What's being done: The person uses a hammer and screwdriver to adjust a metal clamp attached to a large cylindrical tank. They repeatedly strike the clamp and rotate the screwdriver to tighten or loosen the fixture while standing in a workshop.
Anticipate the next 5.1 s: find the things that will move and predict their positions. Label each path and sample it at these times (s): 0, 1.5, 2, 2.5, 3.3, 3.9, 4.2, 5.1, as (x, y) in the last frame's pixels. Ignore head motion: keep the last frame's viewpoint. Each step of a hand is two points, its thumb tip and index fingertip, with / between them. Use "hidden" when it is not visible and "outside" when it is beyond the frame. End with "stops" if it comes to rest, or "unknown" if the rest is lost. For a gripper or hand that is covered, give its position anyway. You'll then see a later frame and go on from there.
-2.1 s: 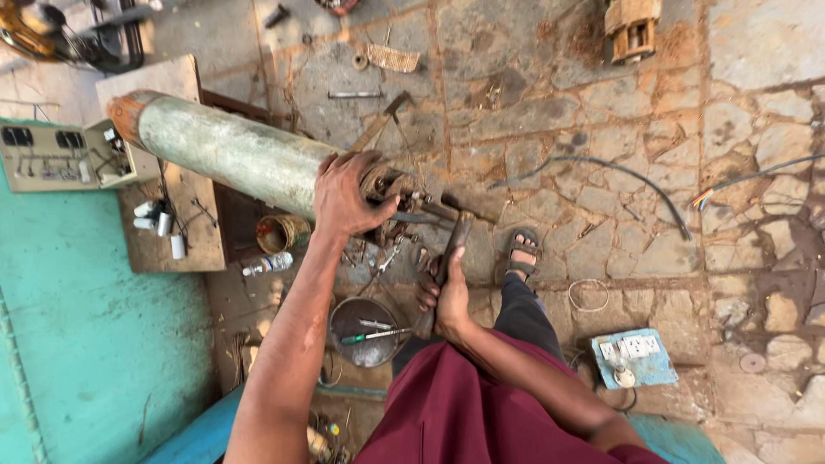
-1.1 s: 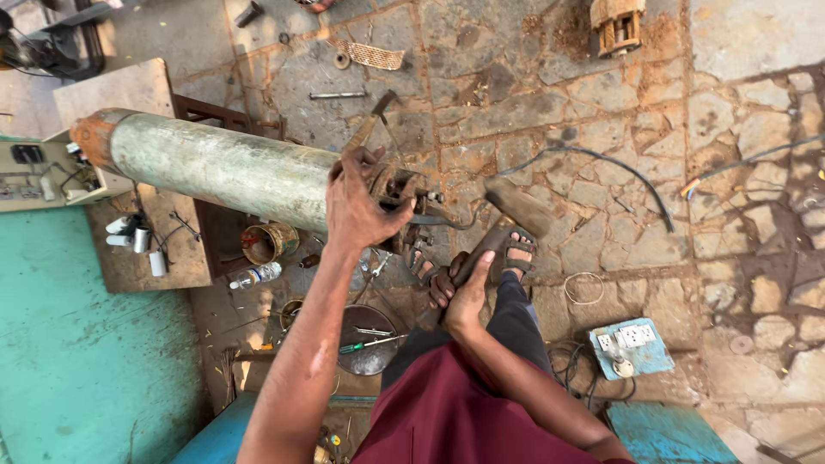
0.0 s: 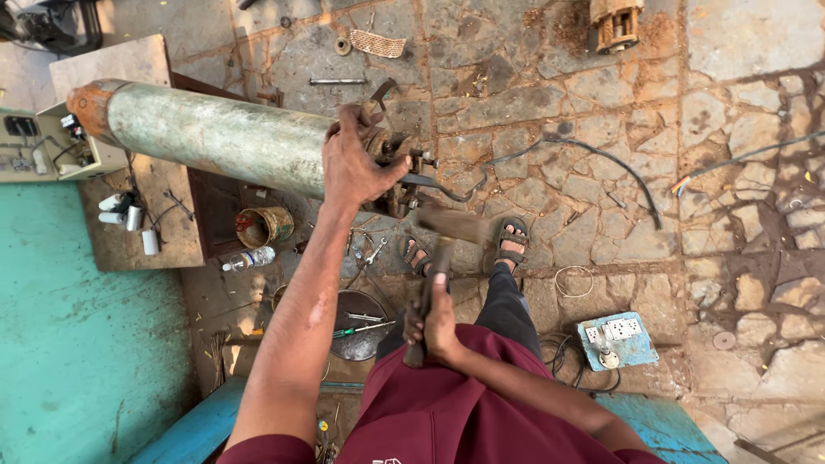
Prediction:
large grey-green metal cylinder: (232, 139) hidden hidden hidden (181, 220) (226, 189) (217, 193) (213, 202)
short sledge hammer: (438, 268) (373, 312) stops
steel wrench: (365, 317) (365, 317) (365, 317) (411, 289) (621, 160) (585, 140) (563, 141) (529, 144)
left hand: (397, 150)/(361, 112) (380, 298)/(389, 311) (379, 303)/(387, 300) (398, 309)/(409, 315) (379, 258)/(369, 239) (414, 206)/(422, 181) (417, 214)/(414, 171) (413, 230)/(361, 186)
right hand: (441, 275)/(419, 299) (447, 305)/(454, 307) unknown

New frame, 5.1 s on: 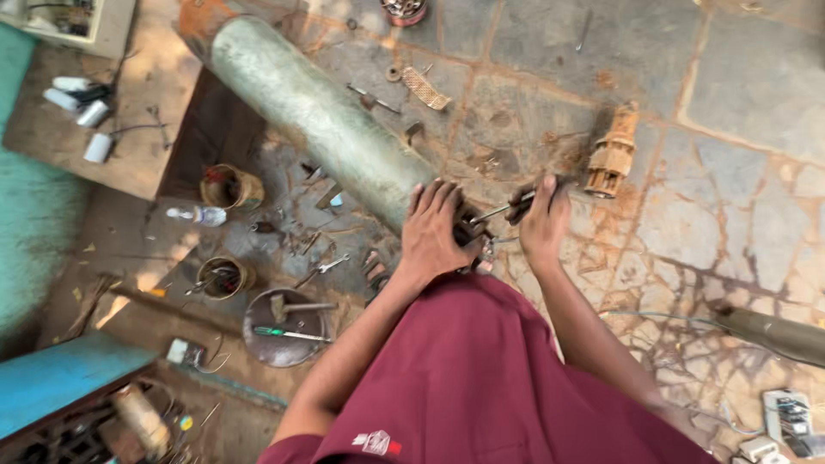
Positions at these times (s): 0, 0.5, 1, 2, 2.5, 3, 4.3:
large grey-green metal cylinder: (329, 126) (319, 118) (329, 123) (327, 112) (337, 111) (334, 118) (320, 126)
steel wrench: (513, 206) (507, 191) (511, 195) (508, 178) (516, 183) (516, 220) hidden
left hand: (475, 221)/(454, 176) (480, 225)/(459, 179) (479, 226)/(458, 179) (481, 230)/(464, 192) (479, 254)/(461, 186) (475, 249)/(456, 186) (374, 246)/(416, 225)
right hand: (544, 173)/(532, 176) (539, 167)/(536, 164) (542, 162)/(522, 187) (553, 151)/(542, 156) (555, 157)/(539, 164) (525, 194)/(516, 201) (456, 244)/(447, 230)

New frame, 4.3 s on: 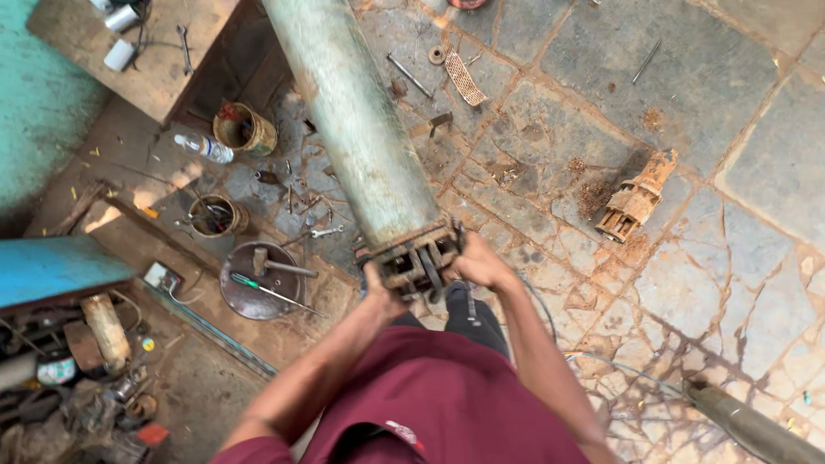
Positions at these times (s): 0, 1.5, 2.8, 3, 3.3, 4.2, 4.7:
large grey-green metal cylinder: (351, 116) (342, 109) (365, 119) (369, 122) (357, 117) stops
steel wrench: hidden (529, 234) (562, 278) (558, 271) (555, 267) (511, 265) (531, 215)
left hand: (367, 251)/(416, 243) (459, 267)/(464, 213) (457, 246)/(477, 223) (467, 248)/(475, 228) (469, 250)/(474, 231) (475, 276)/(472, 213) (481, 270)/(479, 206)
right hand: (449, 275)/(445, 258) (607, 203)/(582, 210) (617, 276)/(586, 265) (609, 270)/(584, 261) (610, 262)/(582, 255) (509, 260)/(504, 255) (587, 178)/(555, 199)

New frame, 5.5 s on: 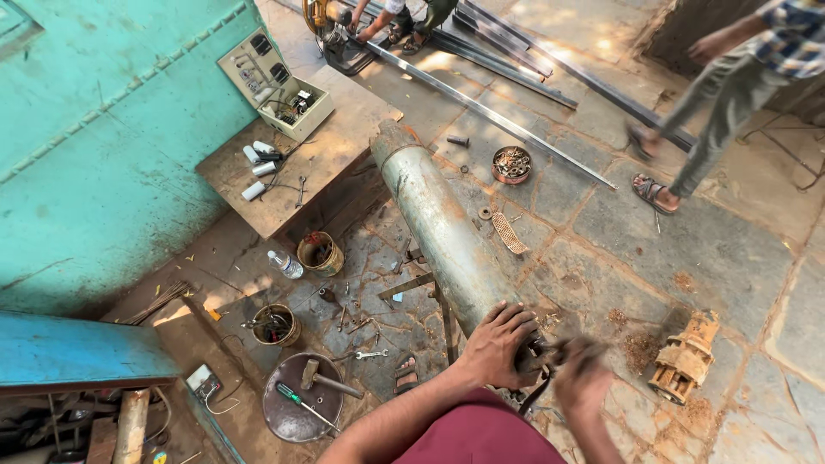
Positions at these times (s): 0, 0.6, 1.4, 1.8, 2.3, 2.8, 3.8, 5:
large grey-green metal cylinder: (447, 242) (450, 240) (446, 249) (447, 245) (446, 248) (459, 235) (467, 226) (452, 231)
steel wrench: (567, 353) (570, 352) (576, 331) (542, 373) (557, 372) (574, 368) (601, 351) (575, 356)
right hand: (583, 343)/(568, 348) (580, 347)/(566, 350) (606, 318)/(584, 334) (556, 369)/(549, 369) (569, 366)/(559, 367) (575, 374)/(566, 375) (621, 323)/(601, 336) (575, 350)/(570, 355)

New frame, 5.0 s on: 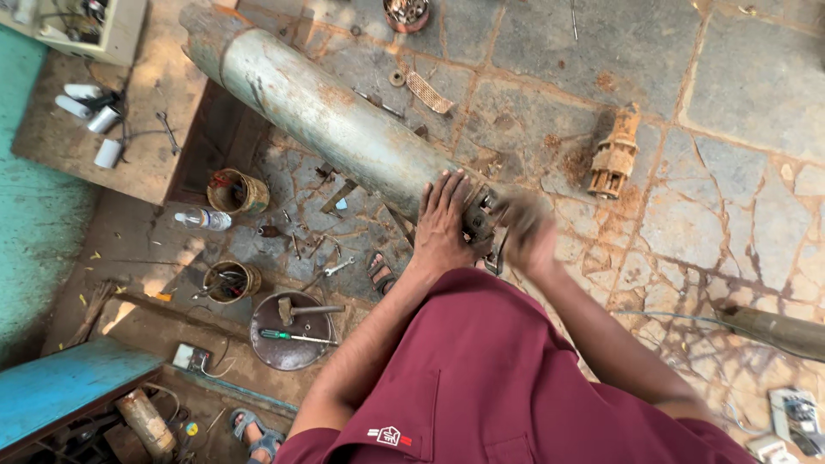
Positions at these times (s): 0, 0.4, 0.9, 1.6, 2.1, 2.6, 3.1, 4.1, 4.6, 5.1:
large grey-green metal cylinder: (335, 122) (343, 109) (329, 126) (363, 119) (324, 143) (339, 138) (331, 123) (323, 117) (324, 111) (332, 130)
steel wrench: (512, 210) (521, 186) (572, 184) (535, 247) (504, 232) (480, 220) (587, 218) (542, 210) (521, 203) (502, 228)
left hand: (489, 237)/(466, 175) (488, 240)/(467, 175) (481, 239)/(453, 183) (431, 226)/(464, 215) (379, 264)/(415, 249) (373, 247)/(384, 250) (476, 219)/(480, 201) (487, 244)/(461, 176) (481, 244)/(467, 180) (480, 249)/(468, 184)
right hand: (510, 204)/(507, 210) (535, 156)/(525, 166) (568, 158)/(558, 160) (482, 236)/(488, 216) (452, 271)/(450, 265) (482, 231)/(482, 225) (614, 203)/(600, 203) (553, 204)/(543, 204) (537, 180)/(524, 195) (506, 210)/(499, 214)

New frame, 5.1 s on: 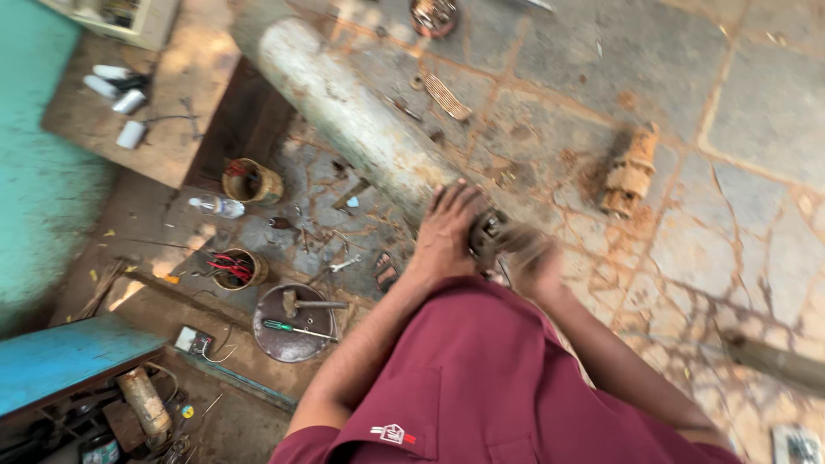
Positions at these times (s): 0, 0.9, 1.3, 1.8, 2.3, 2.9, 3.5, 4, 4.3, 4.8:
large grey-green metal cylinder: (361, 129) (360, 132) (358, 134) (362, 137) (370, 120) (372, 116) (372, 119) (366, 108) (368, 113) (374, 120)
steel wrench: (513, 240) (530, 221) (536, 190) (529, 230) (515, 252) (531, 195) (517, 245) (533, 195) (511, 259) (601, 217)
left hand: (490, 257)/(485, 193) (495, 264)/(483, 196) (492, 261)/(480, 197) (495, 262)/(484, 195) (494, 246)/(491, 189) (496, 256)/(490, 195) (500, 253)/(494, 189) (500, 261)/(494, 194) (498, 263)/(495, 191) (508, 265)/(499, 191)
right hand: (518, 223)/(510, 226) (541, 205)/(528, 210) (565, 165)/(544, 185) (530, 214)/(526, 218) (517, 246)/(512, 240) (582, 157)/(572, 160) (511, 242)/(519, 249) (578, 167)/(559, 186) (508, 252)/(515, 241) (611, 210)/(588, 217)

